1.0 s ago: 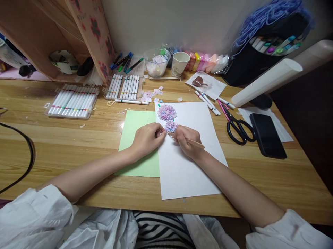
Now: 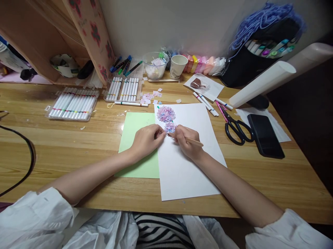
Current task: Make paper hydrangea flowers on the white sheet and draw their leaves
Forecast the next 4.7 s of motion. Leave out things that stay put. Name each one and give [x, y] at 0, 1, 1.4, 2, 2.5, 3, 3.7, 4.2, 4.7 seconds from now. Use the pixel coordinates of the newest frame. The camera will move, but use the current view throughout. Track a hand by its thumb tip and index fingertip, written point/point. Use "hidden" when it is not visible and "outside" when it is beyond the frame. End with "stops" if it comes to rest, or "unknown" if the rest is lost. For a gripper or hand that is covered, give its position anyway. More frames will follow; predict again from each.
wooden sculpting stick: [188, 140] [188, 139] [189, 139] [192, 134] [190, 135] [197, 134] [199, 134] stops
left hand: [165, 133]/[162, 136] [164, 131]/[162, 135] [165, 131]/[163, 134] [163, 129]/[161, 135] [163, 129]/[161, 137] [162, 130]/[161, 138] [153, 99]/[153, 100] [152, 92]/[152, 94] [157, 90]/[159, 93]
right hand: [177, 129]/[177, 141] [177, 129]/[176, 141] [177, 128]/[175, 139] [182, 123]/[179, 137] [178, 126]/[176, 138] [190, 122]/[183, 136] [192, 121]/[184, 135] [193, 121]/[184, 136] [193, 120]/[184, 130]

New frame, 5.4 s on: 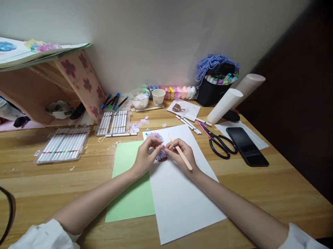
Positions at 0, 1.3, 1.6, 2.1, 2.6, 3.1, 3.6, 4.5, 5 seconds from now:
left hand: [163, 146]/[161, 144] [164, 152]/[164, 153] [164, 152]/[164, 153] [164, 151]/[164, 153] [163, 151]/[164, 153] [164, 151]/[165, 153] [163, 151]/[164, 154] [157, 148]/[157, 149] [161, 152]/[161, 152]

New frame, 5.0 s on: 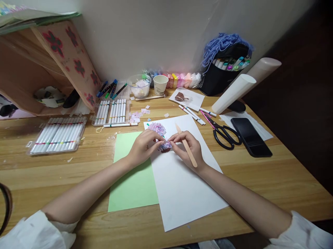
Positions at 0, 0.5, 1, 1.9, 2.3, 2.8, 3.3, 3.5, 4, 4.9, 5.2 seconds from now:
left hand: [164, 142]/[164, 143] [164, 144]/[165, 144] [164, 146]/[163, 145] [166, 147]/[161, 144] [166, 150]/[164, 145] [166, 146]/[162, 144] stops

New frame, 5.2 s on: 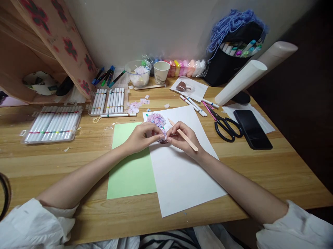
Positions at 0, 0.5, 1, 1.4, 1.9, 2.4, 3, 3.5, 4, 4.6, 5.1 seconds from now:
wooden sculpting stick: [183, 135] [183, 135] [184, 135] [184, 135] [184, 136] [185, 138] [181, 141] [182, 138] [184, 141] [178, 155] [177, 154]
small lilac paper petal: [165, 136] [165, 136] [166, 135] [167, 138] [167, 138] [169, 137] [165, 142] [163, 137] [165, 138] [156, 142] [156, 143]
left hand: [164, 136]/[162, 138] [165, 137]/[163, 138] [165, 135]/[160, 131] [167, 140]/[166, 139] [159, 137]/[159, 139] [152, 137]/[151, 141] [156, 137]/[154, 142] [152, 137]/[149, 143] [144, 132]/[142, 138] [157, 142]/[153, 156] [156, 143]/[154, 148]
right hand: [168, 139]/[175, 134] [167, 139]/[175, 134] [168, 138]/[177, 133] [167, 138]/[176, 133] [166, 139]/[176, 134] [168, 137]/[178, 133] [164, 144]/[173, 139] [164, 141]/[173, 136] [166, 140]/[174, 137] [168, 154]/[169, 161] [164, 162]/[166, 158]

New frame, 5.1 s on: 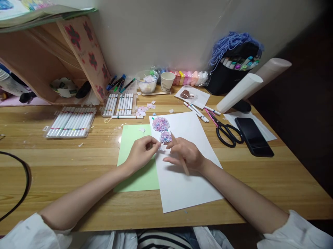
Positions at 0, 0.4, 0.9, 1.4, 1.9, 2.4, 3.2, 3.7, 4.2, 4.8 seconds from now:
wooden sculpting stick: [180, 153] [188, 148] [182, 148] [183, 146] [182, 145] [182, 145] [193, 135] [189, 138] [183, 140] [196, 129]
small lilac paper petal: [143, 130] [143, 130] [143, 130] [143, 130] [143, 130] [143, 130] [138, 130] [155, 132] [167, 145] [177, 133]
left hand: [161, 143]/[159, 148] [159, 141]/[158, 144] [161, 141]/[159, 145] [160, 142]/[159, 144] [160, 142]/[157, 145] [158, 141]/[157, 144] [145, 131]/[140, 131] [156, 130]/[155, 135] [168, 145]/[166, 149] [153, 137]/[151, 137]
right hand: [167, 159]/[170, 156] [179, 140]/[173, 149] [171, 143]/[170, 149] [173, 141]/[170, 147] [172, 138]/[170, 146] [173, 139]/[170, 146] [190, 124]/[181, 134] [181, 131]/[173, 132] [169, 143]/[178, 141] [179, 133]/[191, 131]

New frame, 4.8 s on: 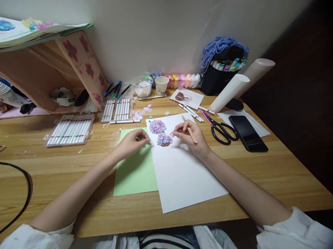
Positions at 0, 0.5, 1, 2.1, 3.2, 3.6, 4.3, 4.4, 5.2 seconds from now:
wooden sculpting stick: [189, 130] [182, 136] [190, 143] [183, 140] [188, 145] [195, 128] [217, 116] [214, 107] [190, 121]
white sheet with paper hydrangeas: [182, 158] [182, 158] [182, 158] [182, 158] [182, 158] [182, 158] [176, 156] [173, 149] [181, 153]
small lilac paper petal: [172, 134] [166, 144] [164, 145] [164, 147] hidden hidden hidden hidden hidden
left hand: [150, 140]/[148, 140] [166, 144]/[164, 148] [162, 147]/[160, 150] [162, 149]/[160, 150] [162, 149]/[160, 151] [158, 142]/[161, 135] [151, 142]/[146, 145] [146, 140]/[142, 142] [133, 114]/[130, 118]
right hand: [174, 134]/[185, 131] [167, 145]/[177, 138] [191, 133]/[180, 144] [175, 130]/[173, 144] [185, 132]/[178, 148] [200, 115]/[190, 130] [209, 108]/[200, 115] [219, 106]/[207, 110] [180, 124]/[182, 125]

